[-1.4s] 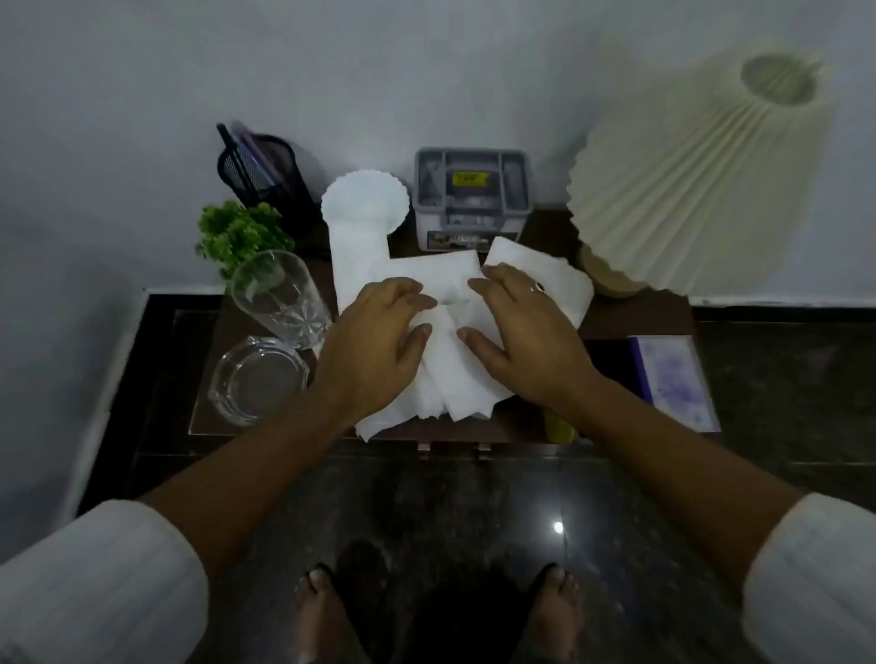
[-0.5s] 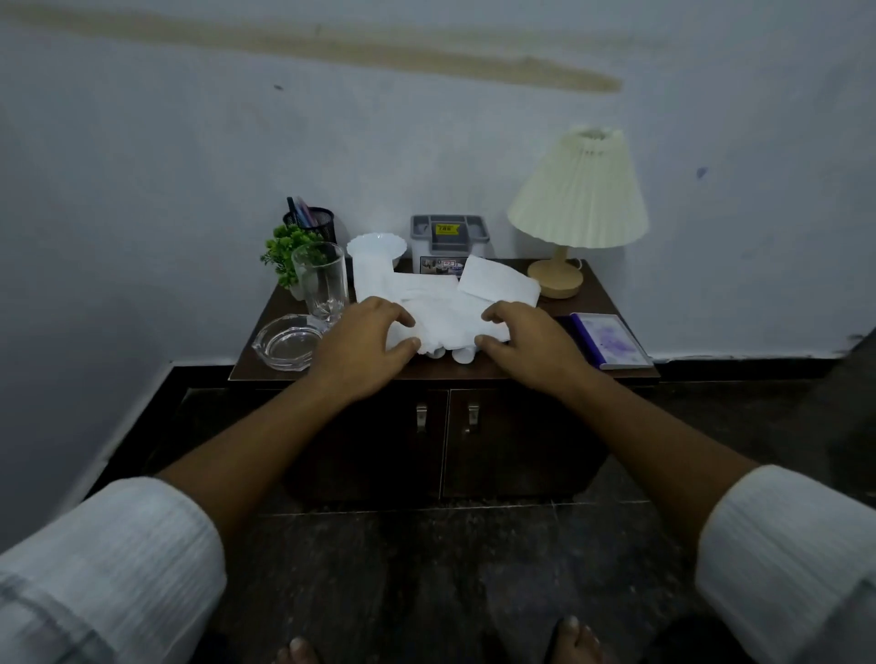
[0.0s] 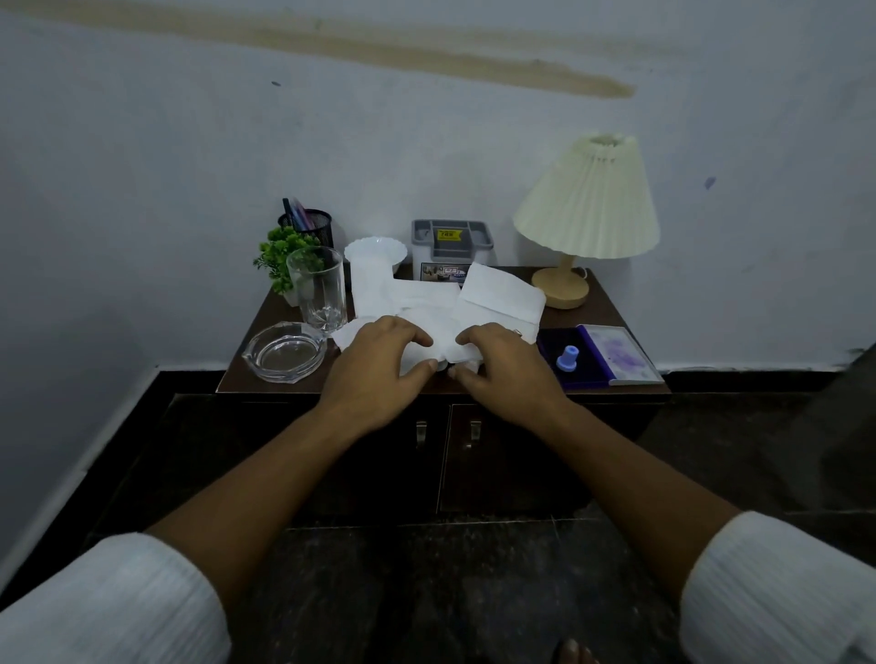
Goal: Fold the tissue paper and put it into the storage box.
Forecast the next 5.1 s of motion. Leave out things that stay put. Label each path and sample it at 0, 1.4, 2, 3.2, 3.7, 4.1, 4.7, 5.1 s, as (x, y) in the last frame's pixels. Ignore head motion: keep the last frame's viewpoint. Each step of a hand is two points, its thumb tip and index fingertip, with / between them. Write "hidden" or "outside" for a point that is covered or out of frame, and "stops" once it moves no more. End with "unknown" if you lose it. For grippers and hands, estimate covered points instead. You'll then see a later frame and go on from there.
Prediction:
white tissue paper: (443, 335) (457, 290) (439, 290) (425, 276) (426, 277) (434, 270) (436, 264) (449, 177)
left hand: (434, 358)/(430, 340) (444, 279)/(446, 274) (435, 271)/(435, 252) (438, 249)/(442, 248) (406, 231)/(415, 243) (440, 276)/(441, 264) (425, 251)/(426, 253) (430, 192)/(429, 196)
right hand: (452, 364)/(460, 337) (479, 280)/(488, 258) (452, 284)/(454, 271) (453, 291)/(448, 296) (453, 291)/(452, 299) (455, 278)/(463, 266) (453, 262)/(456, 261) (466, 185)/(468, 186)

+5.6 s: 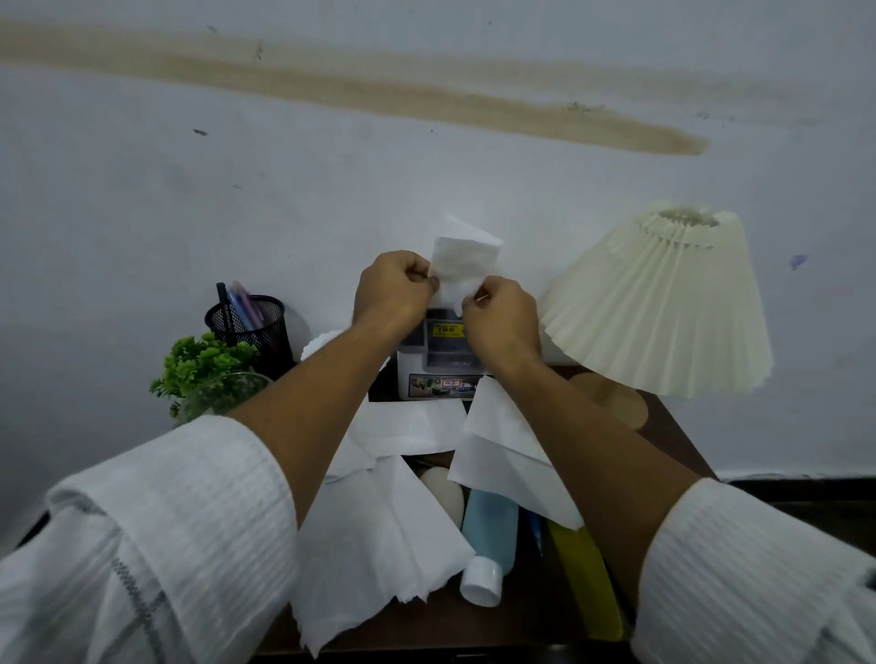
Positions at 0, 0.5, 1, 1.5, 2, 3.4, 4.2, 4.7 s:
white tissue paper: (461, 264) (456, 272) (451, 276) (454, 277) (456, 291) (432, 356) stops
white tissue paper: (506, 456) (506, 456) (506, 456) (506, 456) (506, 456) (506, 456) (506, 487) (508, 486)
grey plastic storage box: (443, 353) (443, 353) (443, 353) (443, 353) (443, 353) (437, 383) (438, 400) (438, 400)
left hand: (432, 278)/(434, 282) (430, 296)/(427, 299) (428, 291)/(429, 292) (432, 309)/(426, 304) (431, 308)/(430, 293) (375, 396)/(415, 372) (386, 426)/(393, 371) (427, 435)/(443, 406)
right hand: (473, 295)/(466, 308) (472, 303)/(476, 315) (470, 306)/(472, 318) (473, 307)/(479, 308) (476, 300)/(482, 298) (487, 375)/(493, 397) (511, 452)/(517, 406) (510, 459)/(515, 414)

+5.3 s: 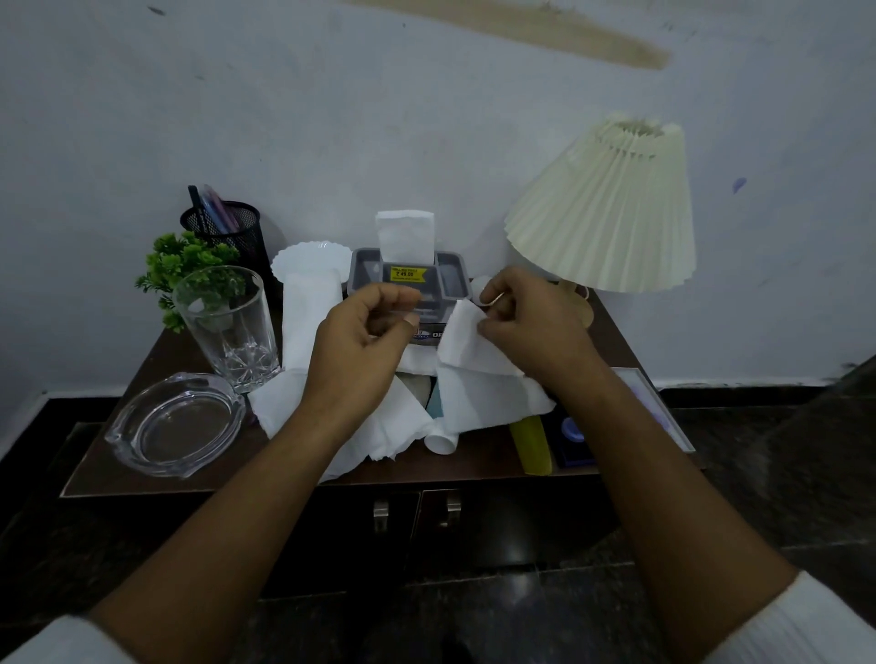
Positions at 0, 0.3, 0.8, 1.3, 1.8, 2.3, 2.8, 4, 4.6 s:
white tissue paper: (482, 370) (449, 337) (427, 306) (425, 314) (444, 324) (423, 317) (411, 307) (450, 298) (444, 287)
left hand: (416, 314)/(420, 290) (432, 313)/(423, 286) (406, 303)/(399, 279) (408, 290)/(398, 266) (379, 267)/(392, 261) (392, 300)/(382, 282) (404, 327)/(388, 254) (397, 264)/(415, 267) (402, 307)/(409, 307)
right hand: (486, 320)/(482, 304) (470, 297)/(475, 304) (458, 298)/(462, 289) (450, 297)/(461, 294) (451, 305)/(455, 282) (445, 314)/(466, 287) (436, 338)/(425, 288) (446, 300)/(443, 279) (471, 281)/(495, 262)

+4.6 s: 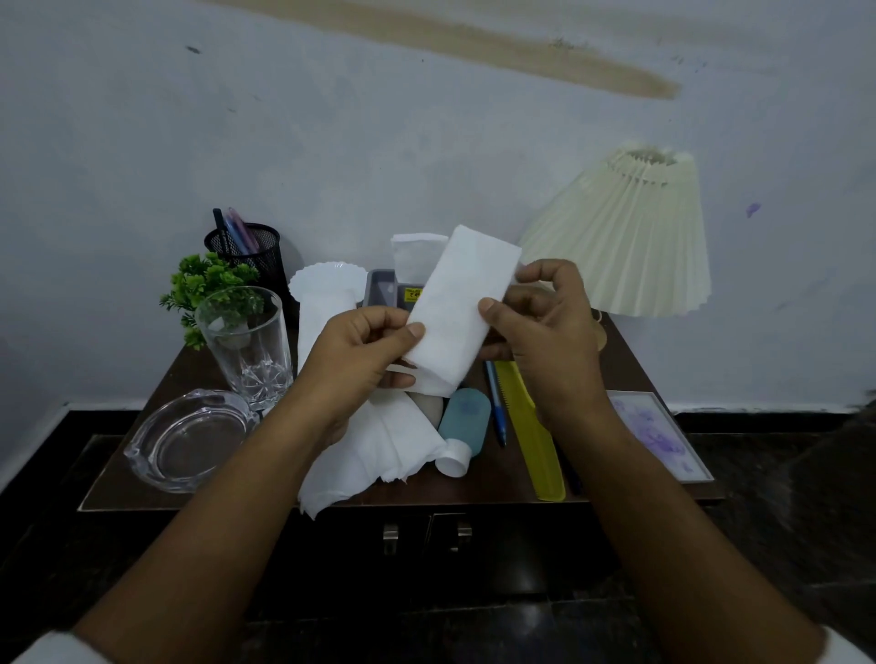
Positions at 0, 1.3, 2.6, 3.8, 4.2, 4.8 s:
white tissue paper: (458, 309) (465, 268) stops
white tissue paper: (399, 374) (399, 374) (374, 377) (437, 320) (429, 307) (430, 345)
grey plastic storage box: (397, 296) (411, 314) (422, 296) stops
left hand: (416, 328)/(423, 328) (383, 276)/(403, 271) (331, 275)/(373, 286) (411, 319)/(403, 300) (399, 315)/(411, 288) (413, 325)/(420, 295)
right hand: (484, 304)/(509, 285) (460, 324)/(461, 292) (411, 396)/(407, 401) (456, 314)/(471, 307) (440, 330)/(440, 286) (446, 333)/(479, 241)

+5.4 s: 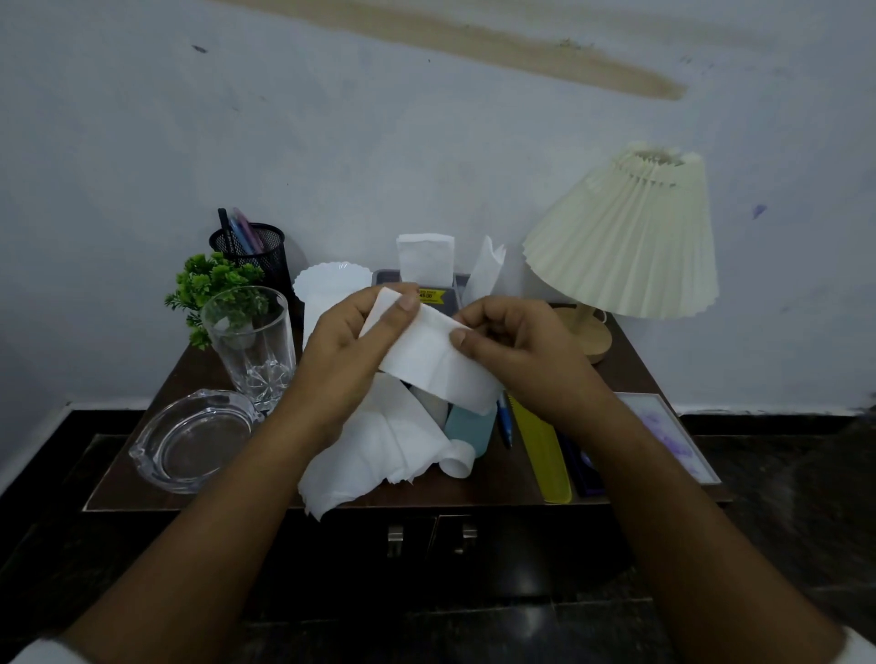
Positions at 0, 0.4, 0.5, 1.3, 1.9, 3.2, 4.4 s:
white tissue paper: (433, 350) (432, 364) (431, 360) (392, 337) (446, 333) (439, 335) (395, 236)
left hand: (412, 305)/(425, 303) (427, 323)/(421, 308) (428, 323)/(425, 310) (369, 279)/(380, 291) (425, 321)/(402, 273) (416, 382)/(424, 294) (312, 243)/(348, 255)
right hand: (456, 331)/(449, 333) (448, 334)/(437, 340) (449, 330)/(437, 342) (449, 346)/(454, 370) (452, 331)/(456, 317) (466, 368)/(450, 294) (389, 278)/(428, 207)

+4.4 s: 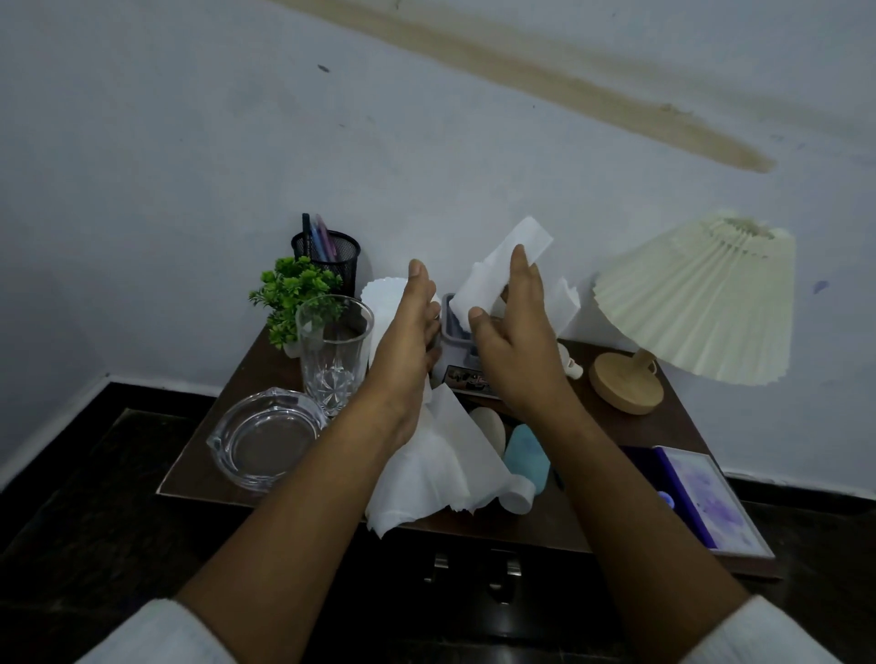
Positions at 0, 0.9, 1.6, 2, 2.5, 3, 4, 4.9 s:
white tissue paper: (498, 271) (487, 284) (466, 287) (457, 290) (496, 312) stops
white tissue paper: (382, 329) (382, 329) (382, 329) (382, 329) (382, 329) (382, 329) (418, 346) (437, 324)
left hand: (417, 267)/(434, 278) (436, 266)/(460, 283) (424, 264)/(446, 275) (432, 266)/(473, 289) (394, 277)/(445, 292) (359, 273)/(425, 282) (402, 299)/(430, 296) (435, 335)/(457, 312)
right hand: (474, 307)/(521, 245) (469, 327)/(511, 266) (454, 343)/(452, 321) (473, 353)/(453, 327) (509, 384)/(491, 373) (432, 407)/(420, 378) (471, 367)/(454, 350) (508, 369)/(480, 336)

